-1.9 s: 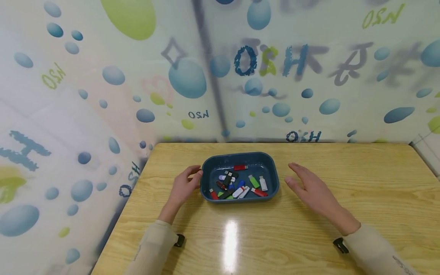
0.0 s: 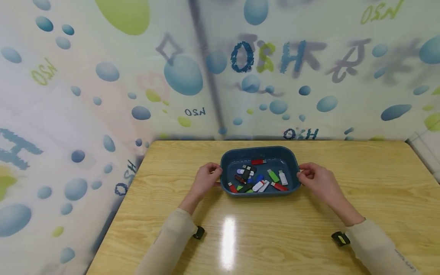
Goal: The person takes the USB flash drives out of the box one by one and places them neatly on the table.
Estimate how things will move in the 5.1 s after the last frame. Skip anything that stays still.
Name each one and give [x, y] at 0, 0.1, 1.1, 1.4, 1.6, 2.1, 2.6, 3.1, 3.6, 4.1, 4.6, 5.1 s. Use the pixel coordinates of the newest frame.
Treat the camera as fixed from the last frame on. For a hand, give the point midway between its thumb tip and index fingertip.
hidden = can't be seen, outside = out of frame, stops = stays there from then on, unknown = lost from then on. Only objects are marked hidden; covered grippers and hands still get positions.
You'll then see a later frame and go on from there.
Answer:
green USB flash drive: [273, 176] [273, 176] [271, 172] [271, 171] [271, 171] [271, 170] [280, 165] [297, 165] [318, 170] [319, 177] [318, 182] [319, 186]
right hand: [295, 172] [296, 171] [270, 173] [269, 174] [269, 175] [270, 175] [275, 167] [293, 167] [313, 172] [316, 178] [316, 184] [315, 177]

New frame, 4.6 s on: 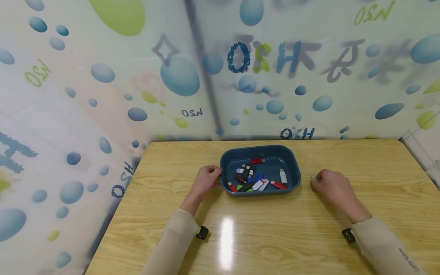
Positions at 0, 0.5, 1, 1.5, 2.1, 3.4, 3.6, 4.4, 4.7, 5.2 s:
white USB flash drive: [283, 176] [283, 176] hidden hidden hidden [279, 164] [286, 163] [317, 164] [323, 170] [327, 178]
right hand: [313, 183] [312, 176] [276, 167] [275, 174] [275, 173] [275, 165] [281, 164] [311, 165] [318, 171] [324, 179]

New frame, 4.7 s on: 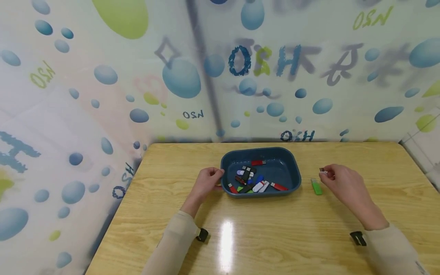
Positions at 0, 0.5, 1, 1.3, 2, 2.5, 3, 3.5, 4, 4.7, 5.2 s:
white USB flash drive: [323, 172] [327, 180] [326, 182] [326, 183] [327, 185] stops
red USB flash drive: [278, 186] [278, 186] [278, 186] [278, 186] [278, 186] [278, 186] [278, 186] [278, 186] [275, 181] [275, 176] [288, 169]
left hand: [221, 173] [221, 172] [222, 172] [223, 171] [223, 171] [221, 166] stops
right hand: [318, 173] [324, 181] [324, 185] [325, 186] [293, 176] [269, 177] [273, 184] [273, 186] [273, 185] [272, 178] [282, 172]

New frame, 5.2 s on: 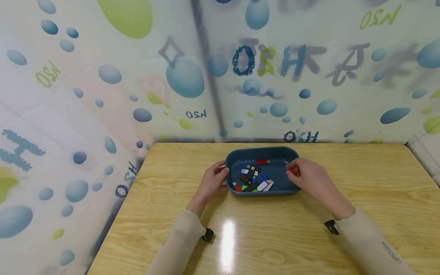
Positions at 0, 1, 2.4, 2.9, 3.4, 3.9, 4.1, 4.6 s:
red USB flash drive: [292, 170] [339, 174] [343, 186] [344, 188] stops
right hand: [285, 173] [334, 177] [342, 188] [342, 188] [342, 181] [322, 171] [312, 170] [283, 172]

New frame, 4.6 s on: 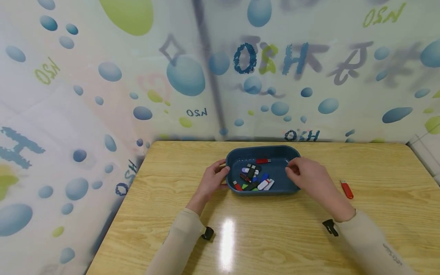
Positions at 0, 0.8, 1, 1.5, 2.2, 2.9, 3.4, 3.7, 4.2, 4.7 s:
red and white USB flash drive: [263, 184] [263, 184] [263, 184] [266, 180] [270, 174] [294, 165] [329, 167] [344, 169] [360, 175] [366, 180]
right hand: [284, 171] [259, 179] [257, 182] [258, 181] [264, 169] [287, 164] [321, 166] [337, 169] [353, 176] [360, 180]

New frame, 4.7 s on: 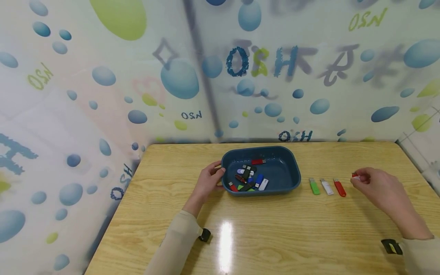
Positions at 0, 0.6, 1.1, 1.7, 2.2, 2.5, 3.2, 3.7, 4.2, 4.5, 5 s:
red and white USB flash drive: [356, 177] [352, 182] [349, 183] [349, 185] [350, 187] stops
right hand: [351, 178] [350, 184] [348, 186] [347, 187] unknown

